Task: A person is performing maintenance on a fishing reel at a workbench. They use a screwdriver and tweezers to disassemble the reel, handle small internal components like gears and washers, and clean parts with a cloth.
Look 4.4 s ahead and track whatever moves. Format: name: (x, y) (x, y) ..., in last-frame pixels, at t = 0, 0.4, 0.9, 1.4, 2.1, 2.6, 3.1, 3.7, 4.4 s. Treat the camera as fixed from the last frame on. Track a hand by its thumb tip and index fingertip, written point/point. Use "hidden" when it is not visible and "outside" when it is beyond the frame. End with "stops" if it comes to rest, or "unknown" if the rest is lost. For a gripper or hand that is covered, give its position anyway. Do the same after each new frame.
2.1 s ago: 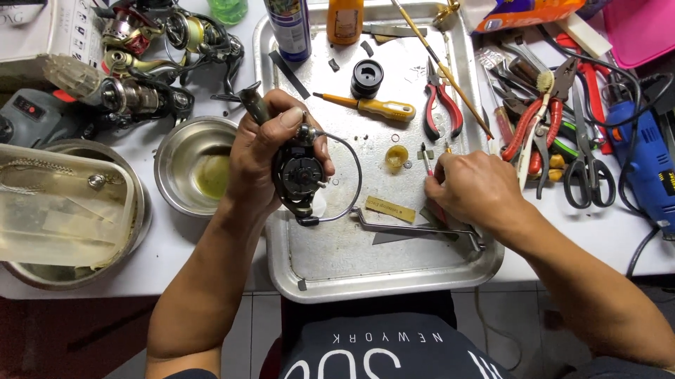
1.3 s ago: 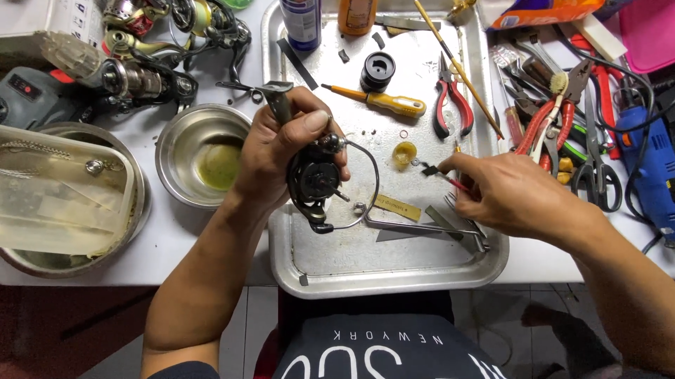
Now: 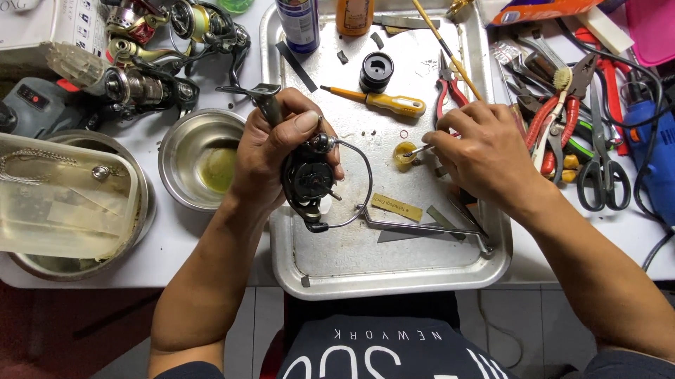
small pink-handled brush: (431, 145) (437, 143) (448, 139) stops
L-shaped metal socket wrench: (425, 228) (425, 228) (422, 228) (419, 232) (535, 133) (524, 124) (513, 110) stops
right hand: (432, 145)/(428, 137) (444, 152)/(439, 133) (438, 232)/(447, 231) (440, 231)/(443, 228) (534, 145)/(539, 153) (521, 134)/(536, 148) (515, 136)/(514, 94) (509, 126)/(504, 88) (495, 124)/(495, 67)

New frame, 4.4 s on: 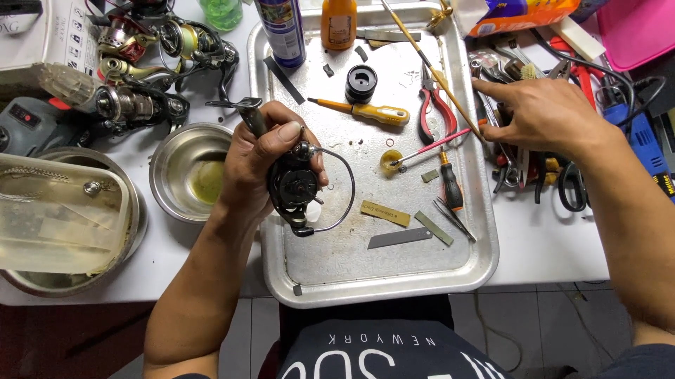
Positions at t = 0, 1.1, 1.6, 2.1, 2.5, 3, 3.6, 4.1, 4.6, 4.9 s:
black spinning fishing reel: (295, 184) (302, 186) (313, 200) (311, 206) (299, 209) (301, 215) (298, 221) (305, 224) (317, 231) (309, 230)
long screwdriver with black and orange handle: hidden (538, 68) (412, 127) (373, 170) (434, 166) (437, 184) (441, 189) (450, 198) (436, 212) (437, 209)
left hand: (297, 131)/(298, 137) (306, 134)/(309, 145) (323, 153)/(336, 166) (328, 159)/(349, 166) (310, 169)/(347, 148) (318, 169)/(341, 177) (318, 181)/(329, 191) (335, 190)/(354, 189) (349, 207)/(368, 197) (338, 199)/(358, 200)
right hand: (477, 131)/(474, 77) (607, 60)/(597, 77) (487, 149)/(455, 132) (378, 191)/(363, 159) (428, 187)/(402, 146) (455, 205)/(420, 180) (460, 206)/(422, 183) (453, 204)/(405, 188) (412, 219)/(369, 196) (434, 220)/(383, 201)

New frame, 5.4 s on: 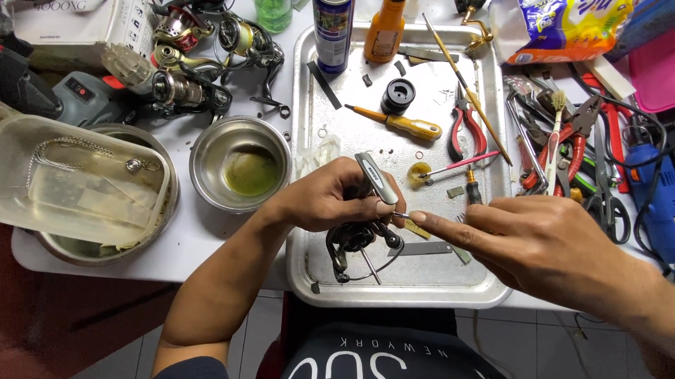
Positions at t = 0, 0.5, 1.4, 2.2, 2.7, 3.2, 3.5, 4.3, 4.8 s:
black spinning fishing reel: (355, 230) (355, 228) (358, 228) (359, 226) (367, 202) (365, 202) (365, 200) stops
left hand: (388, 209)/(402, 217) (382, 205)/(398, 214) (392, 206)/(401, 213) (396, 201)/(401, 206) (392, 167)/(390, 170) (391, 162)/(381, 172) (391, 160)/(380, 171) (386, 153)/(383, 159) (384, 155)/(382, 158)
right hand: (474, 227)/(418, 217) (459, 238)/(419, 214) (449, 240)/(412, 210) (455, 241)/(421, 203) (454, 251)/(397, 212) (442, 243)/(383, 206) (439, 244)/(383, 205) (430, 233)/(385, 199) (416, 232)/(425, 209)

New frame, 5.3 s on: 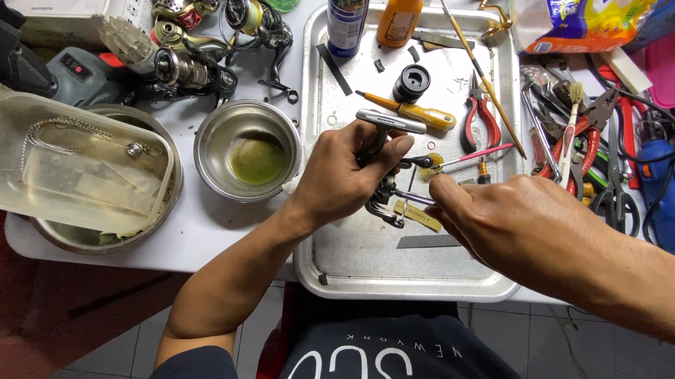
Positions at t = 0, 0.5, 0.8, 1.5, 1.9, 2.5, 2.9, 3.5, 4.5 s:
black spinning fishing reel: (383, 185) (381, 181) (385, 182) (369, 164) (354, 175) (356, 184) (371, 181) (373, 180) (374, 174)
long screwdriver with black and orange handle: (496, 218) (507, 206) (501, 207) (524, 205) (456, 298) (543, 249) (513, 231) (506, 227) (503, 223)
left hand: (409, 145)/(382, 168) (400, 137)/(379, 154) (405, 148)/(389, 163) (366, 120)/(377, 128) (356, 118)/(369, 127) (363, 132)/(371, 146) (386, 133)/(392, 149) (388, 135)/(394, 152) (386, 134)/(383, 150)
right hand: (436, 221)/(453, 204) (461, 201)/(434, 179) (434, 212)/(456, 201) (472, 191)/(491, 219) (478, 238)/(457, 260) (538, 271)/(530, 252) (546, 250)/(525, 211) (561, 245)/(512, 217) (486, 251)/(515, 204)

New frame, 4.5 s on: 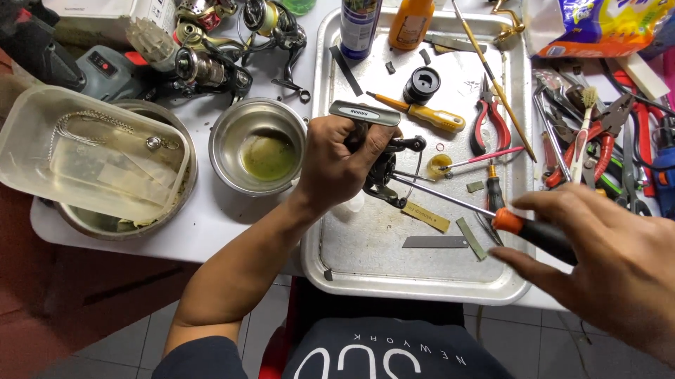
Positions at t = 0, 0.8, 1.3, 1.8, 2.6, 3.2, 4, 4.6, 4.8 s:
black spinning fishing reel: (380, 168) (384, 169) (382, 166) (386, 169) (383, 163) (384, 163) (392, 175) (390, 172) (388, 167)
long screwdriver with black and orange handle: (507, 220) (501, 221) (500, 212) (503, 212) (508, 198) (509, 203) (507, 217) (503, 216) (506, 210)
left hand: (392, 129)/(390, 146) (392, 138)/(375, 161) (387, 132)/(367, 161) (390, 141)/(399, 139) (390, 127)/(381, 153) (379, 138)/(353, 147) (398, 143)/(399, 151) (400, 140)/(394, 144) (394, 136)/(398, 139)
right hand: (489, 248)/(520, 202) (507, 230)/(488, 241) (510, 215)/(492, 223) (508, 219)/(496, 221) (496, 212)/(506, 186) (497, 219)/(497, 197) (500, 231)/(490, 218) (499, 232)/(489, 213) (492, 231)/(499, 199)

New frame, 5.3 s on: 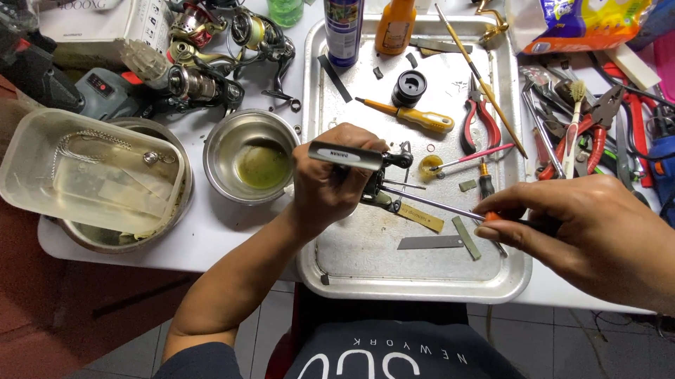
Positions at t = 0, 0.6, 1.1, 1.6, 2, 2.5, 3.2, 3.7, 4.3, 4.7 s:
black spinning fishing reel: (374, 180) (374, 175) (370, 167) (384, 175) (383, 175) (380, 171) (367, 171) (363, 182) (386, 197) (384, 198)
long screwdriver with black and orange handle: (493, 220) (491, 220) (537, 188) (445, 187) (439, 189) (457, 175) (482, 168) (476, 169) (443, 184) (438, 183)
left hand: (378, 153)/(384, 150) (376, 151)/(385, 143) (370, 116)/(376, 135) (394, 127)/(390, 153) (392, 125)/(383, 154) (385, 121)/(402, 146) (366, 116)/(399, 143) (369, 122)/(397, 143) (391, 150)/(403, 161) (385, 151)/(399, 155)
right hand: (489, 236)/(481, 216) (482, 239)/(476, 210) (498, 201)/(509, 177) (404, 195)/(400, 174) (401, 191)/(400, 172) (410, 198)/(406, 148) (443, 169)/(447, 140) (439, 170)/(440, 143) (409, 210)/(414, 149) (404, 206)/(409, 151)

